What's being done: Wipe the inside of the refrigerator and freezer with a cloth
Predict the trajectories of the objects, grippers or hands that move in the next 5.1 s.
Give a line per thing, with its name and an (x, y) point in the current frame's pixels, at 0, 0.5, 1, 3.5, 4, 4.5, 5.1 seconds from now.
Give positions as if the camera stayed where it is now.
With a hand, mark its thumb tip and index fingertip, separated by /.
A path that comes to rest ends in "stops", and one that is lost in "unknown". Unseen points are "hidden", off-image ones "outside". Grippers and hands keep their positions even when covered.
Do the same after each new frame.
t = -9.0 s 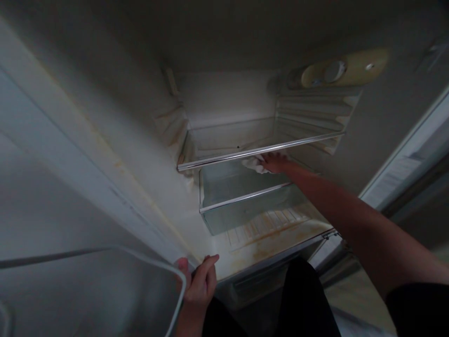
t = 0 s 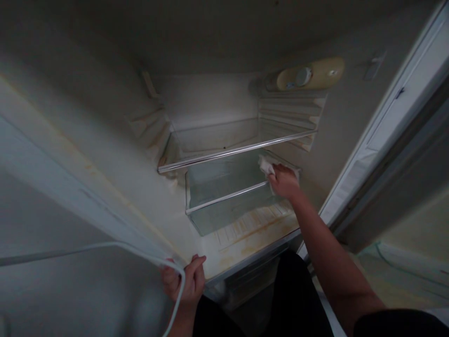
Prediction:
white cleaning cloth: (269, 170) (199, 224) (219, 240) hidden (218, 253) (339, 194) (317, 143)
right hand: (270, 174)/(269, 168) (199, 256)/(191, 231) (223, 260)/(216, 239) unknown

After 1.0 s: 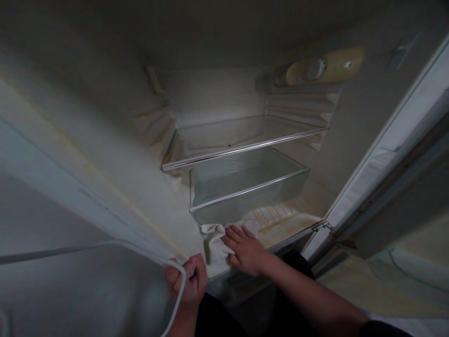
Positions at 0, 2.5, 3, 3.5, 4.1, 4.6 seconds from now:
white cleaning cloth: (223, 239) hidden (222, 252) (351, 196) (328, 142) (315, 196)

